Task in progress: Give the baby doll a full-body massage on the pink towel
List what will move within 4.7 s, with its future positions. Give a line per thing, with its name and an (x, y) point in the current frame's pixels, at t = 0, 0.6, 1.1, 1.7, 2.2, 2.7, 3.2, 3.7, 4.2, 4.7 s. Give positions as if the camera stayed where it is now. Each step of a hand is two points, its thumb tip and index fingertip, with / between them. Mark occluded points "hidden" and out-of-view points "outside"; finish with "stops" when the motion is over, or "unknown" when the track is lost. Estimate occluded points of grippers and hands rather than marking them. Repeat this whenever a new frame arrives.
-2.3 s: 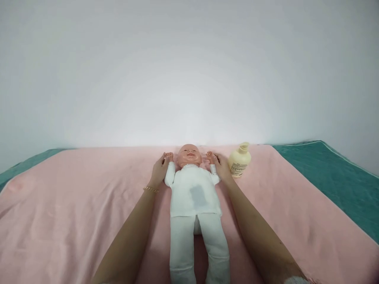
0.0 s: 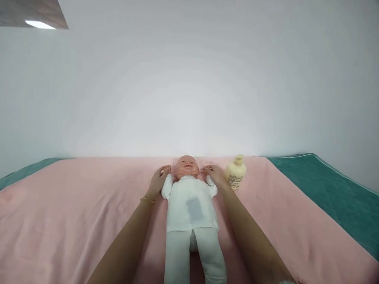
left hand: (171, 168)/(171, 168) (166, 180)/(157, 168) (153, 239)/(151, 220) (152, 235)/(144, 218) (158, 177)/(154, 173) (167, 168)/(166, 170) (162, 173)/(159, 169) (153, 223)/(141, 209) (141, 225)/(136, 216) (129, 201)/(135, 200)
right hand: (206, 167)/(204, 169) (213, 175)/(215, 165) (223, 234)/(223, 211) (226, 232)/(225, 212) (217, 175)/(213, 168) (205, 165)/(201, 167) (211, 173)/(211, 164) (221, 221)/(225, 198) (237, 222)/(234, 208) (247, 196)/(242, 195)

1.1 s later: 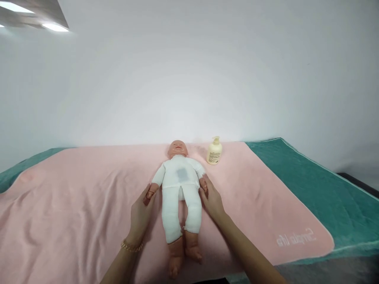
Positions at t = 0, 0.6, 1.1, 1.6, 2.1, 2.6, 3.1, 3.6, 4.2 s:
left hand: (154, 192)/(151, 183) (153, 189)/(147, 181) (155, 153)/(152, 151) (162, 150)/(161, 152) (158, 151)/(155, 150) (153, 183)/(144, 176) (145, 185)/(140, 181) (135, 170)/(138, 171) (132, 173)/(134, 170)
right hand: (202, 187)/(203, 174) (203, 185)/(204, 175) (199, 150)/(197, 147) (193, 146)/(190, 149) (196, 151)/(197, 145) (201, 180)/(205, 166) (211, 179)/(212, 173) (221, 164)/(219, 165) (220, 165)/(219, 163)

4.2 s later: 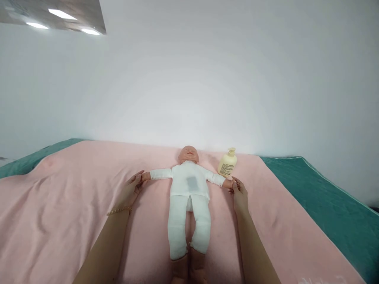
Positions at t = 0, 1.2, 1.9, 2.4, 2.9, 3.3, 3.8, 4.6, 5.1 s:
right hand: (233, 180)/(232, 177) (229, 179)/(230, 181) (230, 179)/(232, 179) (233, 178)/(232, 186) (231, 179)/(233, 180) (231, 178)/(231, 185) (232, 179)/(232, 179) stops

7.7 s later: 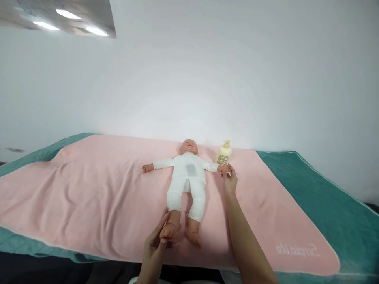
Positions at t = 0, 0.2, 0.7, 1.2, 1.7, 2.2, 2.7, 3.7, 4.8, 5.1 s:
left hand: (167, 234)/(169, 215) (173, 228)/(171, 209) (184, 184)/(184, 176) (182, 189)/(183, 181) (174, 239)/(179, 225) (174, 231)/(178, 217) (180, 185)/(181, 176) (169, 218)/(170, 205) (168, 196)/(169, 187) (178, 171)/(178, 165)
right hand: (223, 168)/(227, 164) (216, 165)/(218, 157) (197, 176)/(189, 171) (213, 163)/(213, 157) (230, 165)/(230, 168) (229, 162)/(229, 164) (198, 174)/(194, 166) (226, 162)/(227, 163) (219, 162)/(221, 158) (199, 174)/(195, 167)

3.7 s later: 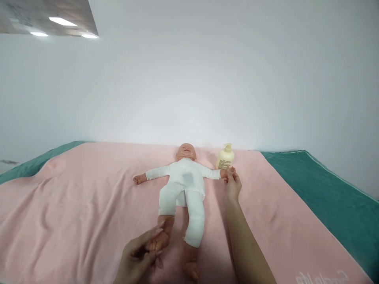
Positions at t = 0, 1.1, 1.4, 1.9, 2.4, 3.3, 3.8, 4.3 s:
left hand: (159, 246)/(161, 228) (158, 219)/(160, 205) (170, 185)/(171, 177) (172, 186)/(172, 178) (158, 248)/(164, 235) (156, 251)/(161, 236) (173, 189)/(173, 180) (166, 214)/(168, 201)
right hand: (228, 169)/(229, 169) (220, 170)/(222, 164) (196, 185)/(191, 177) (199, 182)/(196, 173) (232, 168)/(230, 172) (220, 171)/(222, 167) (195, 187)/(188, 181) (211, 174)/(212, 168)

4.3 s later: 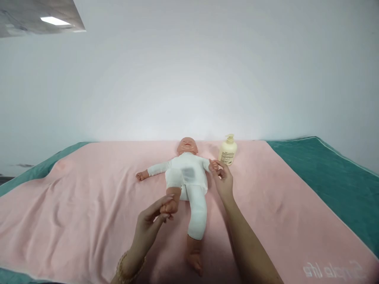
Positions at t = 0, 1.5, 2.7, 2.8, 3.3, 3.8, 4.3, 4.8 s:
left hand: (167, 209)/(169, 196) (163, 210)/(165, 198) (154, 250)/(159, 233) (157, 257)/(162, 240) (164, 265)/(170, 250) (162, 226)/(167, 214) (178, 199)/(181, 190) (158, 242)/(161, 227)
right hand: (212, 168)/(214, 161) (202, 175)/(200, 167) (229, 165)/(232, 165) (231, 165)/(233, 167) (233, 165)/(233, 169) (205, 173)/(205, 165) (198, 181)/(190, 174) (227, 165)/(230, 164)

